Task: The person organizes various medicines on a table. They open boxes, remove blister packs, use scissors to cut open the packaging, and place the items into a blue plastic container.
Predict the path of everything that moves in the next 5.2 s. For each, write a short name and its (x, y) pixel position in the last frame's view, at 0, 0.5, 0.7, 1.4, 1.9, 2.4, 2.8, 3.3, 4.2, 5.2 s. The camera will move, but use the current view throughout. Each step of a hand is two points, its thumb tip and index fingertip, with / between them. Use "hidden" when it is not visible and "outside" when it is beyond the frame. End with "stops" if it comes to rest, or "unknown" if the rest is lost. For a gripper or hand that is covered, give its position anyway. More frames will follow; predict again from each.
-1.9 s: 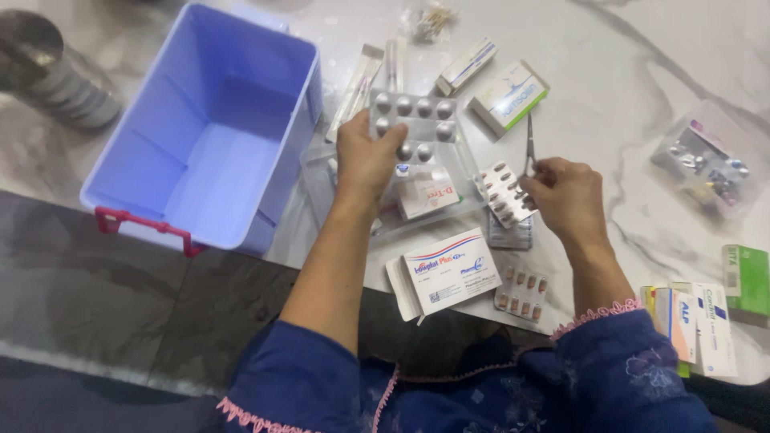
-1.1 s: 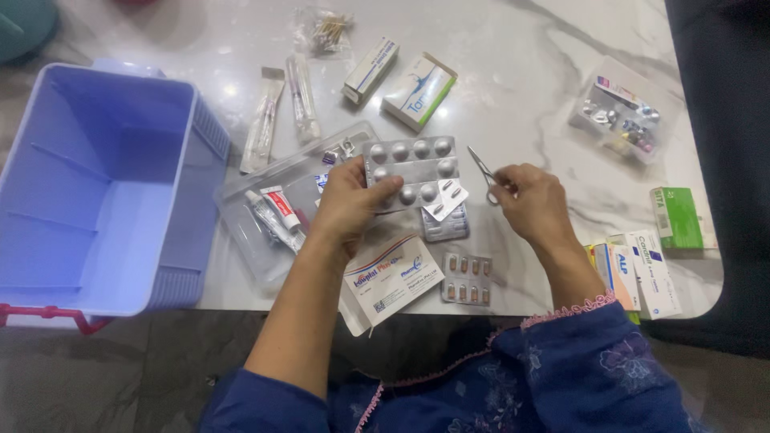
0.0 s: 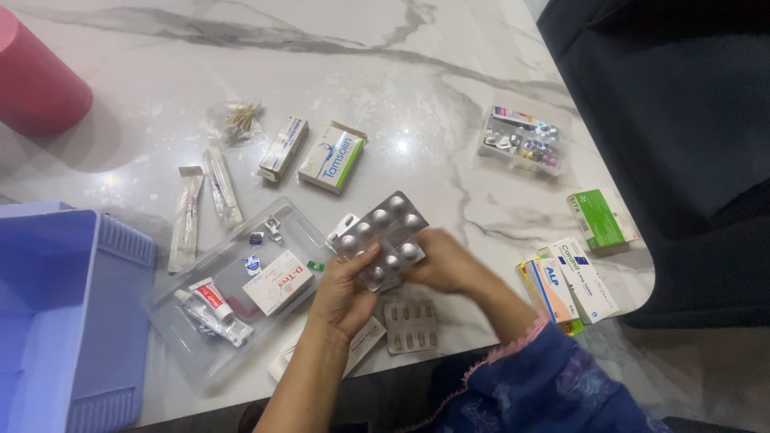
silver blister pack of round tablets: (380, 239) (359, 232) (358, 233) (370, 240) (397, 263) (400, 266) (398, 267) (404, 273) (399, 273) (336, 251)
small scissors: (433, 190) (444, 163) (493, 124) (445, 250) (433, 289) (434, 300) (433, 302) (439, 298) (430, 294) (433, 260)
small clear box of cut pill strips: (523, 138) (523, 138) (521, 137) (420, 226) stops
left hand: (375, 247)/(376, 226) (356, 239)/(356, 219) (353, 239)/(352, 222) (365, 241)/(365, 230) (391, 262)/(388, 245) (396, 266)/(394, 248) (397, 267)/(395, 252) (401, 272)/(404, 261) (398, 272)/(402, 264) (336, 248)/(333, 238)
right hand: (401, 273)/(395, 255) (446, 175)/(447, 172) (487, 150)/(503, 142) (438, 259)/(438, 253) (444, 299)/(426, 301) (440, 306)/(427, 312) (437, 306)/(427, 311) (441, 297)/(436, 311) (435, 291)/(430, 305) (425, 268)/(434, 257)

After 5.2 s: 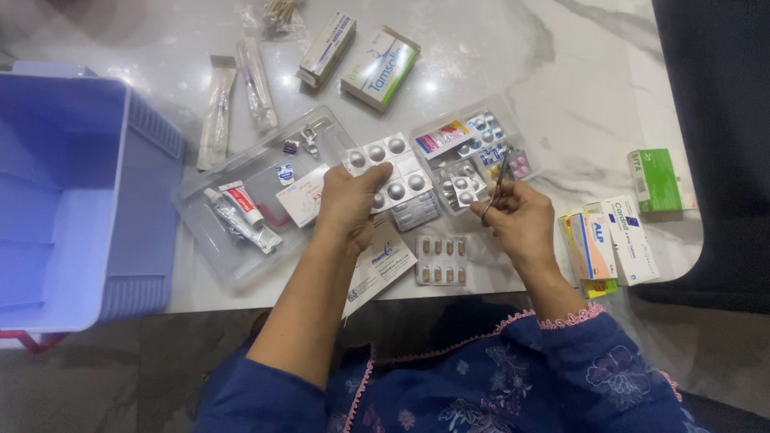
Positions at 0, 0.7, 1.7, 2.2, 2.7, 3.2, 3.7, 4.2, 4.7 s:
silver blister pack of round tablets: (387, 171) (367, 166) (307, 191) (310, 190) (334, 167) (333, 162) (355, 176) (367, 157) (362, 170)
small scissors: (497, 192) (560, 151) (561, 135) (568, 154) stops
white medicine box with red and blue stripes: (377, 265) (377, 265) (377, 265) (336, 271) (348, 208) (329, 224) (348, 214) (349, 206) (336, 213)
left hand: (389, 167)/(386, 156) (372, 158)/(373, 157) (301, 182)/(307, 163) (294, 167)/(306, 166) (324, 174)/(317, 174) (325, 172)/(315, 157) (345, 170)/(342, 178) (353, 174)/(348, 147) (355, 183)/(359, 168)
right hand: (474, 205)/(486, 196) (530, 173)/(540, 163) (580, 137)/(596, 131) (410, 275)/(366, 201) (390, 232)/(402, 155) (379, 236)/(392, 162) (391, 226)/(410, 154) (392, 219)/(418, 153) (386, 225)/(414, 153)

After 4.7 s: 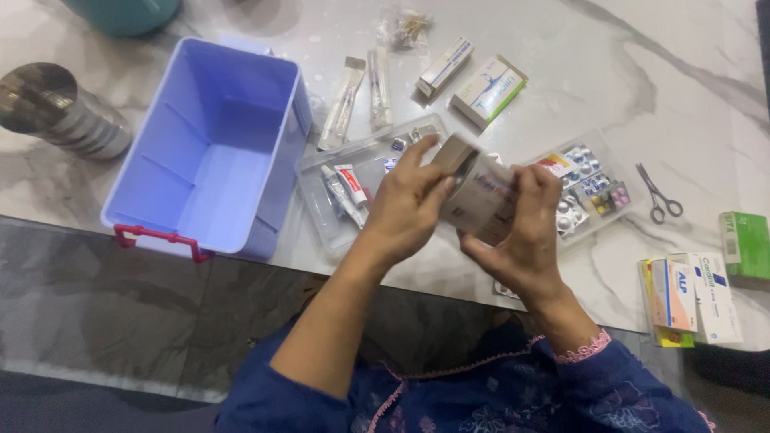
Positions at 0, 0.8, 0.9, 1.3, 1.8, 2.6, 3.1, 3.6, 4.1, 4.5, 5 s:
silver blister pack of round tablets: (460, 175) (448, 192) (443, 203) hidden hidden hidden hidden hidden hidden hidden hidden
white medicine box with red and blue stripes: (479, 192) (475, 205) (468, 211) (478, 195) (477, 193) (476, 194) (530, 148) (620, 89) (641, 117) stops
white and green Tamsolin box: (488, 91) (488, 91) (488, 91) (488, 91) (488, 91) (488, 91) (488, 91) (488, 91) (478, 91) (509, 64) (513, 222)
left hand: (452, 185)/(458, 173) (434, 191)/(422, 176) (433, 201)/(429, 185) (445, 183)/(448, 181) (448, 194)/(453, 179) (445, 181)/(450, 153) (475, 198)/(470, 154) (468, 197)/(459, 182) (452, 195)/(441, 175) (460, 199)/(446, 156) (499, 259)/(481, 175)
right hand: (467, 230)/(514, 167) (460, 247)/(501, 174) (458, 250)/(495, 180) (460, 236)/(504, 173) (463, 235)/(506, 169) (457, 237)/(499, 160) (510, 193)/(557, 127) (595, 108)/(624, 84) (494, 95)/(509, 76) (531, 62)/(542, 57) (516, 224)/(520, 207)

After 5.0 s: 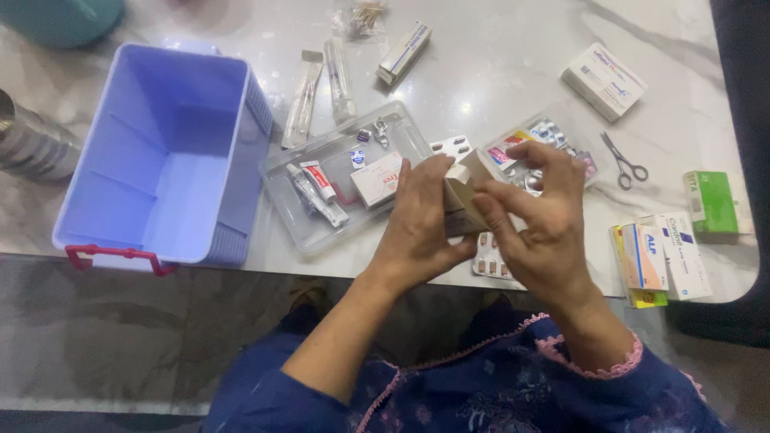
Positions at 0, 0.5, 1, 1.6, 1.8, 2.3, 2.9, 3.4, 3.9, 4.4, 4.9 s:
white and green Tamsolin box: (463, 198) (482, 196) (456, 200) (450, 207) (442, 214) (432, 215) (423, 215) (422, 218) (421, 218) (436, 216) (441, 219)
blister pack of ten brown capsules: (452, 150) (452, 150) (452, 150) (452, 150) (452, 150) (452, 150) (452, 150) (461, 177) (466, 185) (497, 186) (525, 164)
grey foil blister pack: (470, 205) (470, 205) (470, 205) (470, 205) (470, 205) (470, 205) (470, 205) (470, 205) (494, 182) (519, 158) (572, 135)
left hand: (474, 239)/(448, 155) (470, 241)/(473, 183) (433, 206)/(423, 188) (435, 211)/(429, 188) (418, 197)/(418, 184) (439, 228)/(421, 193) (436, 263)/(420, 190) (441, 264)/(426, 185) (443, 264)/(432, 177) (457, 262)/(441, 176) (465, 257)/(446, 176)
right hand: (483, 201)/(485, 184) (479, 206)/(483, 170) (456, 228)/(458, 180) (451, 233)/(458, 186) (447, 242)/(450, 192) (450, 233)/(447, 191) (492, 188)/(484, 161) (466, 230)/(473, 181) (472, 221)/(466, 187) (530, 175)/(535, 155) (566, 151)/(591, 137)

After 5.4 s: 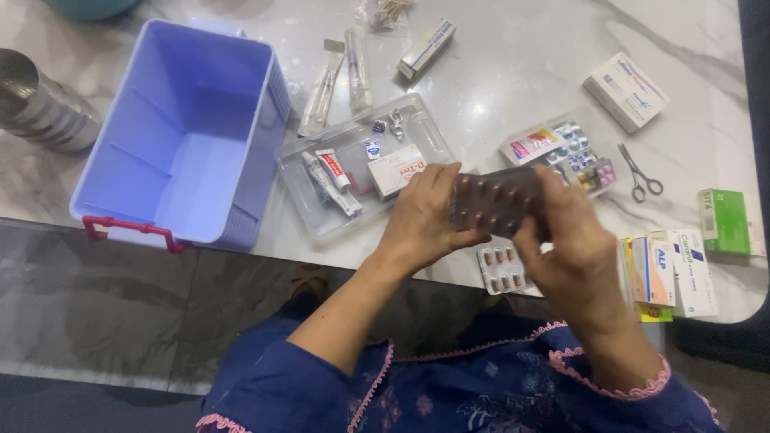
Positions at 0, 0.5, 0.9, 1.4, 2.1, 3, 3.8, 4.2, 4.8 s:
white and green Tamsolin box: (448, 210) (460, 210) (459, 211) (456, 215) (461, 218) (461, 222) (466, 208) stops
blister pack of ten brown capsules: (491, 203) (488, 200) (480, 209) (487, 217) (491, 221) (493, 222) hidden hidden hidden
grey foil blister pack: (520, 186) (503, 204) (562, 167) (495, 186) (492, 175) (503, 194) (481, 204) hidden hidden
blister pack of eight orange capsules: (504, 268) (504, 268) (504, 268) (504, 268) (504, 268) (504, 268) (504, 268) (504, 268) (528, 243)
left hand: (485, 239)/(457, 164) (480, 235)/(460, 162) (481, 234)/(457, 165) (479, 241)/(460, 169) (482, 250)/(467, 171) (478, 251)/(473, 180) (487, 240)/(463, 163) (472, 247)/(464, 170) (472, 238)/(467, 172)
right hand: (527, 216)/(541, 166) (495, 221)/(496, 181) (573, 178)/(575, 168) (506, 201)/(514, 156) (490, 175)/(504, 196) (516, 203)/(517, 210) (489, 208)/(514, 194) (510, 195)/(501, 196) (519, 243)/(527, 225)

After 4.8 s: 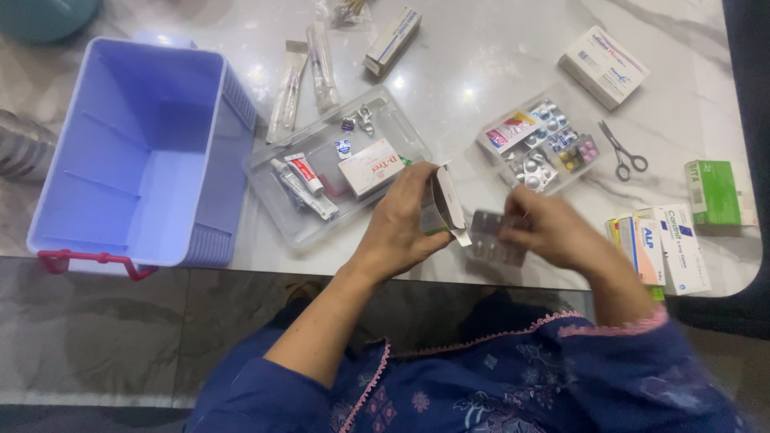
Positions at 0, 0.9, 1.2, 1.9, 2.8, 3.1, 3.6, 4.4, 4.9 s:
white and green Tamsolin box: (440, 204) (449, 211) (459, 211) (461, 207) (460, 205) (460, 211) (449, 204) (441, 199) (439, 196)
blister pack of eight orange capsules: (497, 238) (481, 206) hidden hidden hidden hidden hidden hidden hidden
left hand: (449, 234)/(437, 168) (456, 243)/(453, 171) (467, 247)/(462, 168) (462, 241)/(459, 164) (463, 239)/(449, 154) (468, 242)/(451, 167) (454, 212)/(448, 169) (449, 224)/(417, 158) (449, 228)/(417, 156)
right hand: (500, 234)/(507, 214) (480, 211)/(481, 196) (482, 176)/(507, 126) (470, 201)/(472, 199) (465, 205)/(485, 203) (479, 193)/(481, 210) (461, 205)/(452, 198) (433, 224)/(448, 177) (438, 222)/(448, 172)

